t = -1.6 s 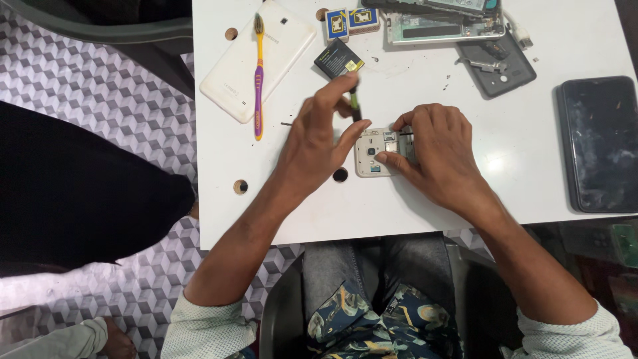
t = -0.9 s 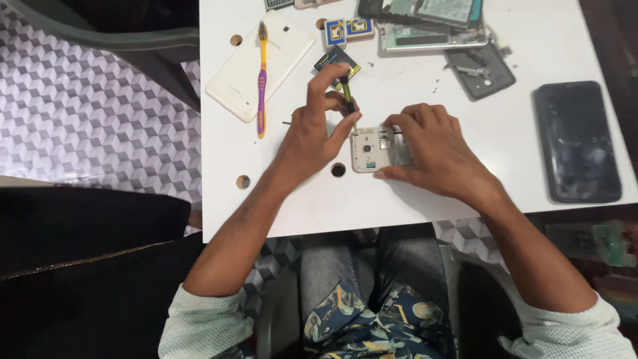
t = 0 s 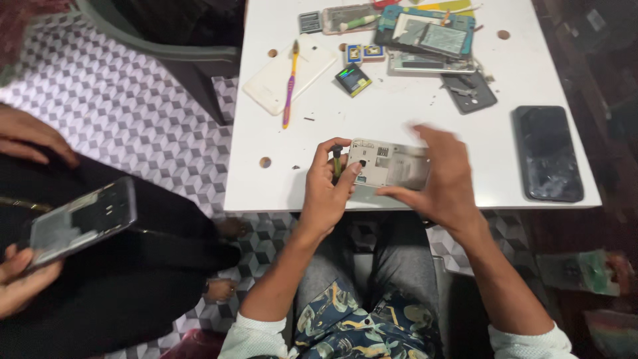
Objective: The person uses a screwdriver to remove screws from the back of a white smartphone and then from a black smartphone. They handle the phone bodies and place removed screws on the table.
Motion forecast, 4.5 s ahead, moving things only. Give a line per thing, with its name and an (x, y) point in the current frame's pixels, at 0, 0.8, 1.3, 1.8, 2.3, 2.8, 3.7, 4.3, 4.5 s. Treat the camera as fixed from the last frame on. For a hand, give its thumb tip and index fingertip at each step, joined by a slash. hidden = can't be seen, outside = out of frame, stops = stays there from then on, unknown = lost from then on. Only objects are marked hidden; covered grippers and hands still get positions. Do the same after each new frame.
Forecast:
green and black screwdriver: (338, 168) (308, 145) (269, 207) (265, 214) (261, 224) (298, 193) (346, 160) (322, 108) (328, 116)
white smartphone body: (391, 167) (406, 138) (388, 109) (364, 108) (375, 106) stops
black smartphone with exposed battery: (80, 221) (80, 221) (80, 221) (80, 221) (174, 201) (429, 151) (421, 124) (400, 96) (402, 91)
left hand: (359, 165)/(349, 143) (306, 138)/(302, 119) (265, 201)/(258, 179) (260, 208)/(252, 187) (247, 214)/(240, 205) (294, 179)/(288, 156) (356, 168)/(361, 156) (332, 120)/(295, 81) (337, 132)/(305, 98)
right hand: (380, 192)/(412, 128) (421, 136)/(421, 113) (403, 100)/(422, 80) (351, 105)/(363, 71) (229, 220)/(228, 139) (486, 117)/(421, 103) (452, 124)/(390, 122) (436, 104)/(379, 102) (439, 104)/(381, 103)

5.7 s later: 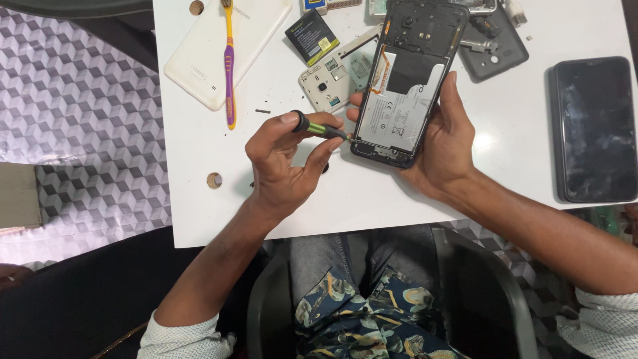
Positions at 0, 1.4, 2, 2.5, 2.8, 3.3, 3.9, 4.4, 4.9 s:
green and black screwdriver: (323, 130) (323, 132) (329, 139) (334, 137) (330, 135) (330, 136) (332, 136) (329, 138) (337, 146)
left hand: (334, 141)/(296, 121) (345, 139)/(305, 121) (345, 146)/(302, 131) (347, 150)/(315, 138) (343, 144)/(315, 125) (342, 145)/(303, 124) (347, 147)/(315, 131) (354, 145)/(316, 128) (354, 147)/(322, 137)

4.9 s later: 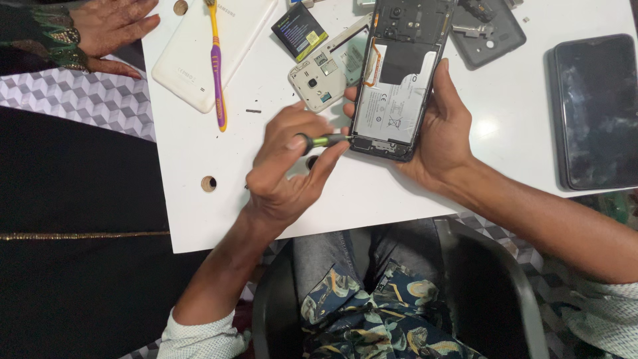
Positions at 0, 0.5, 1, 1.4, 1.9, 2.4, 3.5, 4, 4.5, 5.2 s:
green and black screwdriver: (323, 141) (331, 139) (331, 138) (330, 142) (334, 139) (324, 143) (334, 147) (344, 143) (337, 134) (210, 135)
left hand: (343, 140)/(303, 133) (344, 146)/(319, 126) (343, 148)/(327, 134) (345, 144)/(335, 139) (349, 151)/(334, 145) (351, 138)/(322, 141) (348, 144)/(341, 129) (341, 148)/(331, 138) (343, 137)/(330, 131) (219, 143)/(209, 149)

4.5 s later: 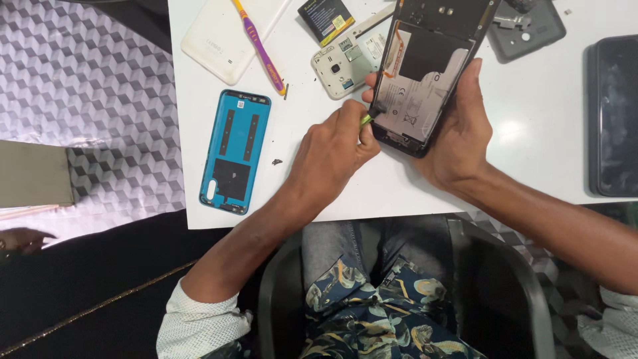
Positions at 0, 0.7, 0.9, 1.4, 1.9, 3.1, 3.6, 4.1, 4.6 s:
green and black screwdriver: (363, 123) (237, 115) (234, 114) (305, 121) (332, 145) (339, 152) (338, 152) (348, 155) (341, 148)
left hand: (368, 126)/(356, 118) (245, 123)/(235, 129) (237, 116)/(233, 123) (306, 132)/(289, 58) (347, 152)/(307, 123) (352, 158)/(322, 139) (350, 159)/(323, 142) (358, 162)/(349, 142) (360, 154)/(327, 145)
right hand: (487, 53)/(391, 62) (496, 51)/(395, 60) (500, 49)/(398, 55) (477, 54)/(387, 59) stops

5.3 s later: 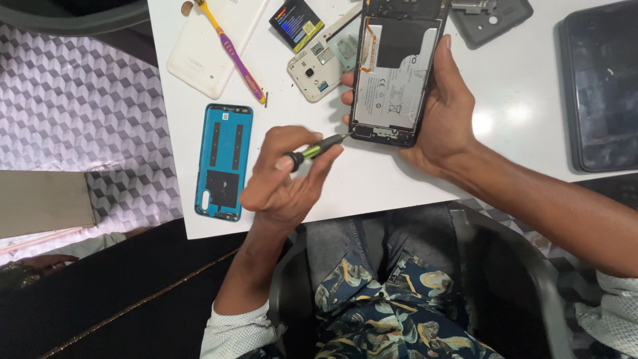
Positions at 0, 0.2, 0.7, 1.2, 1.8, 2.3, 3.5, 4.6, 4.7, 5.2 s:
left hand: (340, 150)/(288, 159) (339, 151)/(296, 153) (342, 152)/(308, 152) (341, 149)/(293, 159) (339, 146)/(289, 154) (334, 147)/(282, 158) (335, 150)/(285, 162) (338, 152)/(297, 157) (343, 151)/(295, 158) (342, 149)/(289, 157)

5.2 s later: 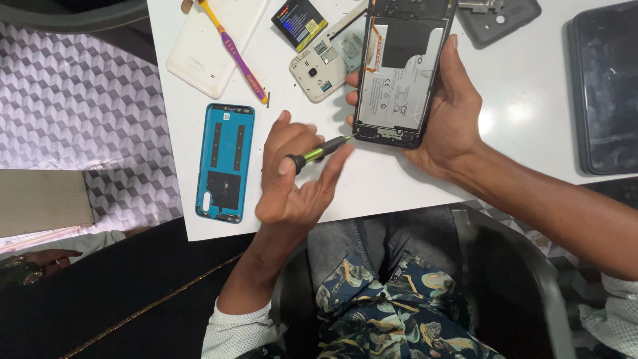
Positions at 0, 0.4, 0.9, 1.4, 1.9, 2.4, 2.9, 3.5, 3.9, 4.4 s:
green and black screwdriver: (319, 152) (326, 149) (312, 143) (306, 153) (328, 148) (340, 145) (352, 145) (251, 142) (213, 138) (268, 125)
left hand: (346, 148)/(294, 158) (341, 151)/(311, 151) (333, 143)/(280, 148) (330, 147)/(274, 161) (352, 146)/(343, 132) (359, 143)/(350, 130) (360, 142)/(348, 133) (270, 139)/(261, 130) (221, 139)/(219, 140) (280, 148)/(281, 124)
right hand: (459, 33)/(366, 49) (461, 28)/(365, 48) (458, 39)/(365, 49) (460, 32)/(365, 49) (465, 39)/(370, 51) (462, 50)/(370, 51) (461, 45)/(370, 55) (462, 32)/(367, 51) (458, 24)/(364, 47) (455, 36)/(363, 53)

